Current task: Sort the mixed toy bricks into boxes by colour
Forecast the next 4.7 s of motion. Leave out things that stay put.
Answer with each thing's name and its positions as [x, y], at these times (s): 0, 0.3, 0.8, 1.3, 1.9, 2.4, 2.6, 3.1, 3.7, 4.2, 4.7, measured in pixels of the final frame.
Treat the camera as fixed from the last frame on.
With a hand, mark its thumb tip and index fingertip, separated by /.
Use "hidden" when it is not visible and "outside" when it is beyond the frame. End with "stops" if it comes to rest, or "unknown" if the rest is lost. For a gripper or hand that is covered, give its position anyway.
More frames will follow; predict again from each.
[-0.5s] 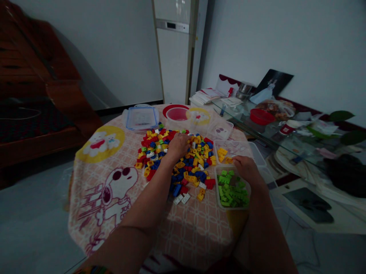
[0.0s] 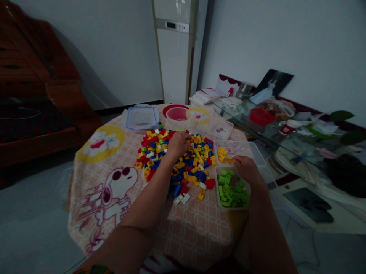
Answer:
yellow toy brick: hidden hidden hidden hidden [206, 147] [224, 152] hidden hidden hidden hidden hidden
left hand: [187, 144]/[191, 140] [203, 146]/[206, 144] [202, 148]/[207, 142] [185, 150]/[190, 146] [203, 150]/[208, 146] [220, 160]/[225, 157] [213, 153]/[217, 149] [190, 146]/[192, 146] [188, 154]/[191, 155] [208, 154]/[210, 154] [205, 151]/[210, 149]

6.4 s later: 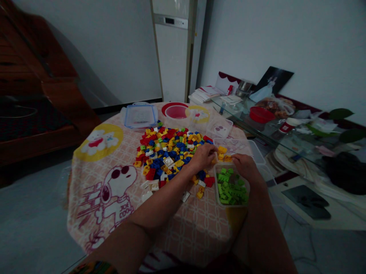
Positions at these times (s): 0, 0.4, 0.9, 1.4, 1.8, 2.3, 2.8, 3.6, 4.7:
yellow toy brick: hidden hidden hidden [212, 153] [220, 156] hidden hidden hidden hidden
left hand: [212, 155]/[217, 152] [193, 145]/[197, 145] [194, 153]/[197, 153] [208, 154]/[210, 153] [216, 158]/[220, 156] [196, 151]/[198, 152] [197, 160]/[200, 158] [199, 162]/[203, 159] [211, 154]/[217, 148]

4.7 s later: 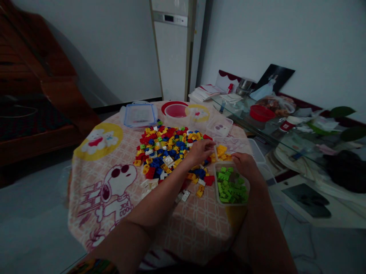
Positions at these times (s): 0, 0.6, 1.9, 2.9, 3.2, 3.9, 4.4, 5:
left hand: [211, 152]/[217, 147] [202, 163]/[204, 161] [186, 150]/[189, 150] [189, 156]/[192, 157] [190, 153]/[192, 155] [209, 150]/[214, 145] [198, 162]/[195, 159] [208, 153]/[211, 152]

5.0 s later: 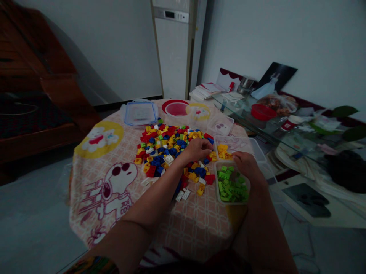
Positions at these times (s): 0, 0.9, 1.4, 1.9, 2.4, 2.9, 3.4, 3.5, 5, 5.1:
yellow toy brick: hidden hidden hidden hidden [200, 156] [223, 149] hidden hidden hidden hidden
left hand: [209, 152]/[212, 151] [196, 168]/[201, 164] [192, 166]/[199, 164] [193, 167]/[201, 164] [197, 161]/[203, 160] [218, 154]/[224, 145] [196, 163]/[200, 163] [196, 165]/[201, 165] [182, 143]/[185, 144] [179, 148]/[182, 149]

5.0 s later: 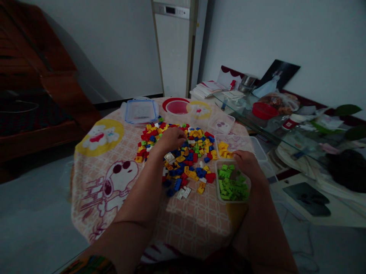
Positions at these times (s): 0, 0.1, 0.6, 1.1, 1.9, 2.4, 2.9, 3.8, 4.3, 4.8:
left hand: [183, 141]/[186, 142] [179, 146]/[183, 147] [186, 151]/[187, 149] [202, 146]/[203, 146] [184, 149]/[185, 149] [182, 152]/[185, 152] [203, 149]/[206, 146] [183, 160]/[187, 154] [178, 152]/[186, 151] [213, 152]/[220, 141]

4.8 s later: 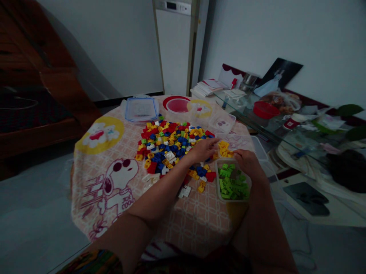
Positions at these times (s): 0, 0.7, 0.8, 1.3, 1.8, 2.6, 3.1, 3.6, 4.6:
left hand: [214, 150]/[221, 140] [185, 153]/[188, 151] [185, 153]/[188, 151] [190, 145]/[192, 146] [218, 147]/[223, 140] [212, 152]/[214, 150] [219, 150]/[220, 147] [216, 152]/[223, 147] [211, 152]/[219, 134]
right hand: [236, 154]/[232, 158] [236, 154]/[232, 157] [236, 154]/[232, 157] [236, 154]/[232, 158] [236, 154]/[232, 158] [236, 154]/[232, 158] [236, 154]/[232, 158] [233, 151]/[225, 150] [228, 153]/[225, 154]

